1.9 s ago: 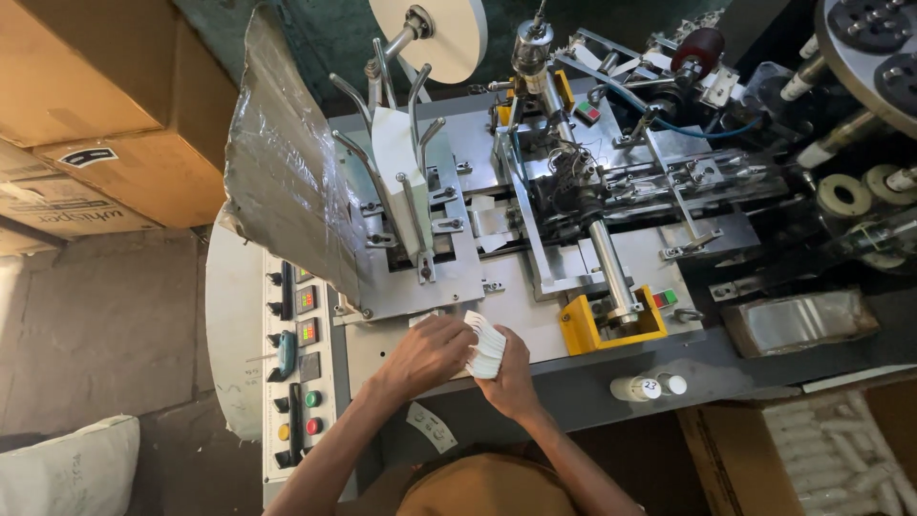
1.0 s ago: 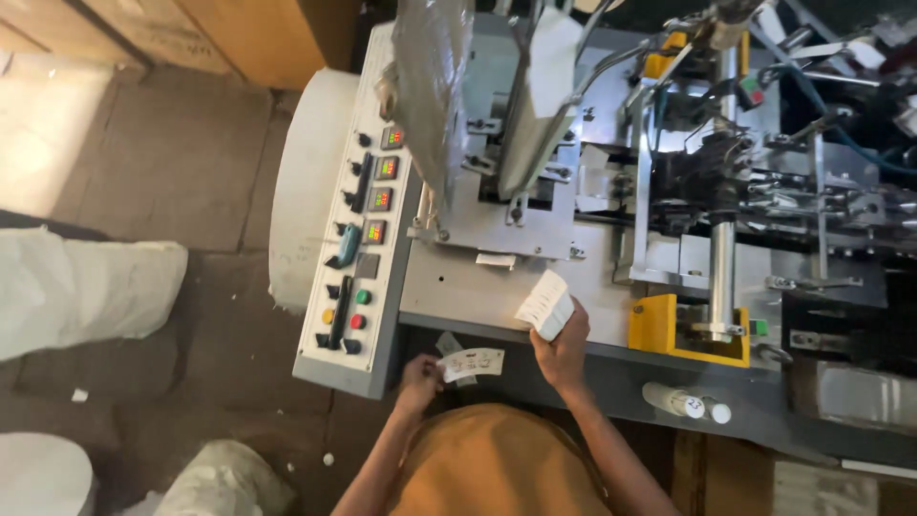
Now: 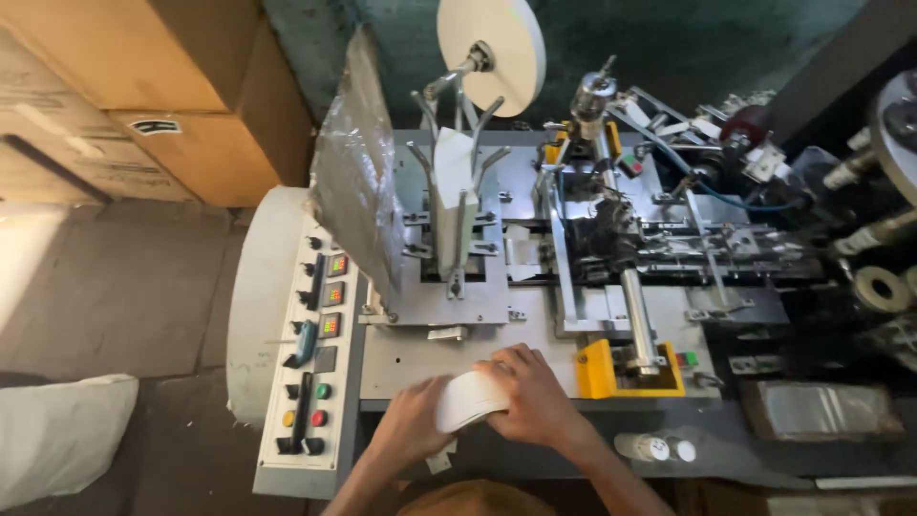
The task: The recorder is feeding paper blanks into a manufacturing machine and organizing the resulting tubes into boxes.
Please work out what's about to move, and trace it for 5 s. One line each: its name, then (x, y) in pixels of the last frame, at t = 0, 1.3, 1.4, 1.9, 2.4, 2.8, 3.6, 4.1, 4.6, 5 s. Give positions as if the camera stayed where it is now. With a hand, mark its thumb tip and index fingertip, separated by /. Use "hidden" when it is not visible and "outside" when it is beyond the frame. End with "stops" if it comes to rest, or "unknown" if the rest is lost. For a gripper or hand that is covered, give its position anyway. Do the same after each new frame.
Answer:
stack of white paper cup blanks: (471, 400) (484, 416) (476, 378) (509, 440) (539, 433) (549, 415) (533, 393) (522, 378) stops
left hand: (455, 430)/(455, 383) (480, 458)/(486, 424) (478, 434)/(490, 400) (481, 459)/(481, 419) (561, 441)/(563, 386) (569, 421)/(567, 361) unknown
right hand: (489, 408)/(479, 365) (462, 379)/(417, 365) (458, 457)/(436, 435) (520, 470)/(539, 399) (535, 442)/(515, 430) (521, 436)/(527, 417) unknown

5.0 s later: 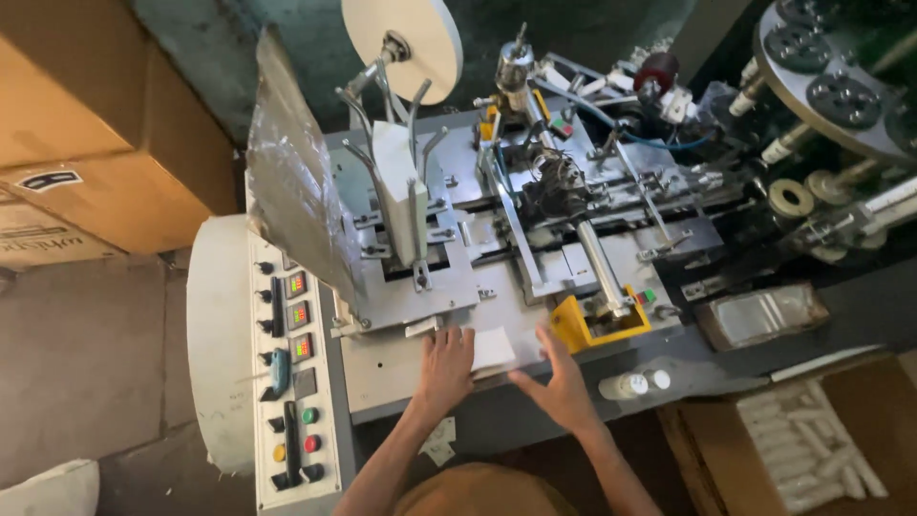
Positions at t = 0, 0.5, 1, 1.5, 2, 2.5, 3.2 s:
stack of white paper cup blanks: (490, 350) (500, 385) (496, 385) (457, 196) (407, 138) stops
left hand: (467, 372)/(468, 337) (464, 396)/(459, 333) (456, 378)/(439, 312) (418, 329)/(396, 288) (421, 306)/(393, 265) (423, 341)/(394, 302) (409, 184)/(343, 144)
right hand: (515, 372)/(543, 322) (513, 399)/(532, 365) (513, 395)/(536, 369) (471, 253)/(496, 208) (430, 186)/(426, 147) (474, 227)/(477, 205) (435, 206)/(437, 166)

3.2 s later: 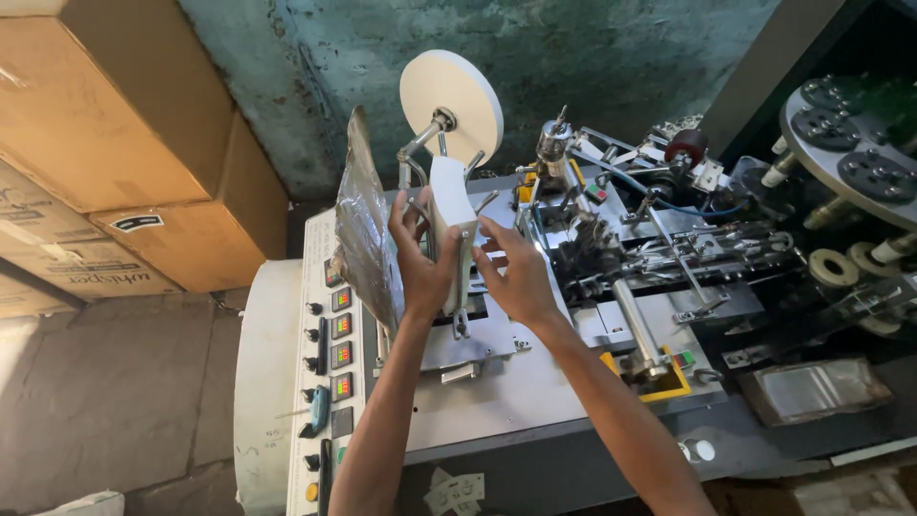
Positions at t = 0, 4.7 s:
left hand: (455, 231)/(402, 194) outside
right hand: (476, 251)/(481, 216) outside

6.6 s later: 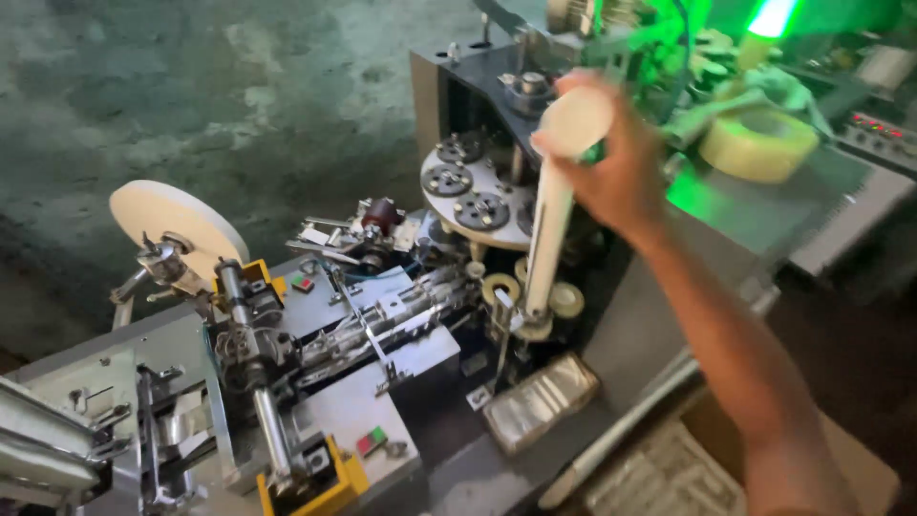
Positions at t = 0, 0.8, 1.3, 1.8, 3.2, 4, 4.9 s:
long stack of nested paper cups: (562, 165) (594, 175) outside outside outside outside outside
right hand: (534, 180)/(558, 109) (581, 188)/(589, 166) outside (630, 478)/(603, 466) outside outside/(442, 482) outside

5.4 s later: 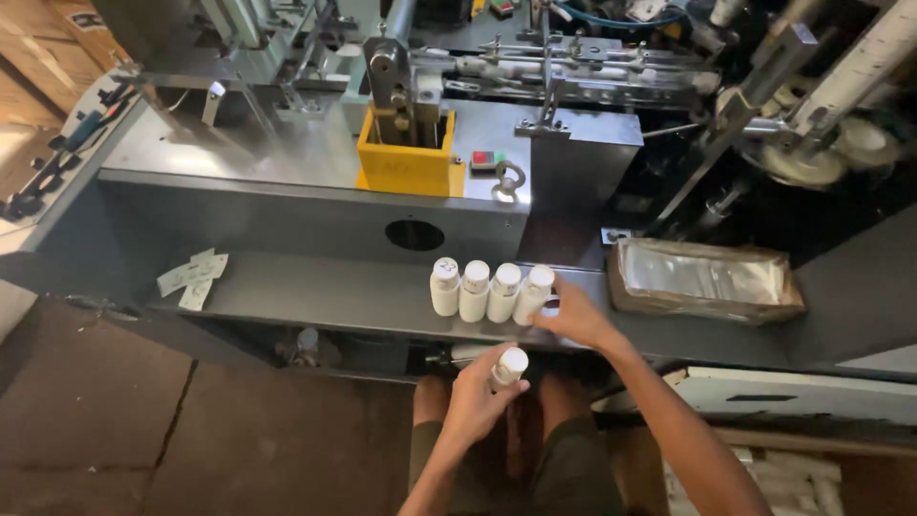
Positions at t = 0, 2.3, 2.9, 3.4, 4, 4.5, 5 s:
long stack of nested paper cups: (857, 69) outside (652, 324) (613, 266) (568, 268) (579, 262) (628, 253)
short stack of nested paper cups: (507, 368) (543, 312) (550, 303) (550, 303) hidden hidden hidden
short stack of nested paper cups: hidden hidden hidden (539, 351) (563, 352) (573, 343) (567, 354)
left hand: (526, 385)/(512, 346) (539, 361)/(506, 293) (580, 432)/(571, 379) (557, 367)/(541, 352) (579, 374)/(560, 343) (591, 368)/(568, 334) (585, 377)/(565, 351)
right hand: (526, 320)/(529, 283) outside (780, 266)/(747, 251) (566, 319)/(571, 298) (558, 304)/(566, 261) (556, 297)/(566, 273) (597, 288)/(608, 264)

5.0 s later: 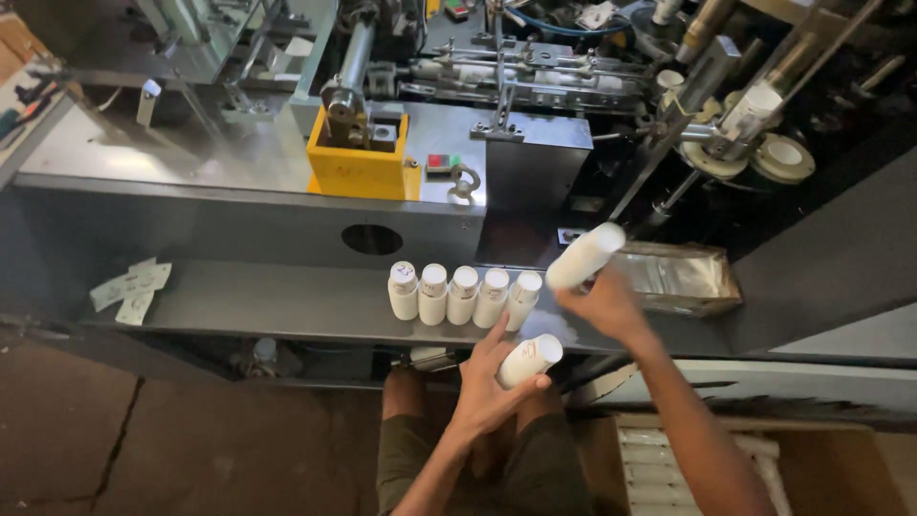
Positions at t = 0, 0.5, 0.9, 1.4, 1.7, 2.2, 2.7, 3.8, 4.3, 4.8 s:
long stack of nested paper cups: (585, 257) (547, 304) (550, 302) (548, 305) (548, 305) (547, 303) (578, 317) (542, 309) stops
short stack of nested paper cups: (529, 361) (534, 360) (531, 363) (527, 366) (534, 356) (545, 366) (542, 378) (546, 363) (575, 315) (569, 312)
left hand: (546, 383)/(527, 357) (553, 381)/(535, 351) (550, 381)/(529, 356) (544, 380)/(525, 364) (548, 374)/(534, 357) (555, 385)/(544, 367) (552, 398)/(541, 377) (539, 397)/(533, 368) (538, 404)/(532, 366) (573, 392)/(551, 342)
right hand: (556, 292)/(567, 267) (529, 304)/(535, 256) (562, 287)/(571, 261) (556, 329)/(569, 292) (559, 329)/(567, 302) (534, 327)/(546, 285) (562, 329)/(579, 300) (539, 385)/(546, 348) (565, 332)/(577, 298) (564, 373)/(572, 342)

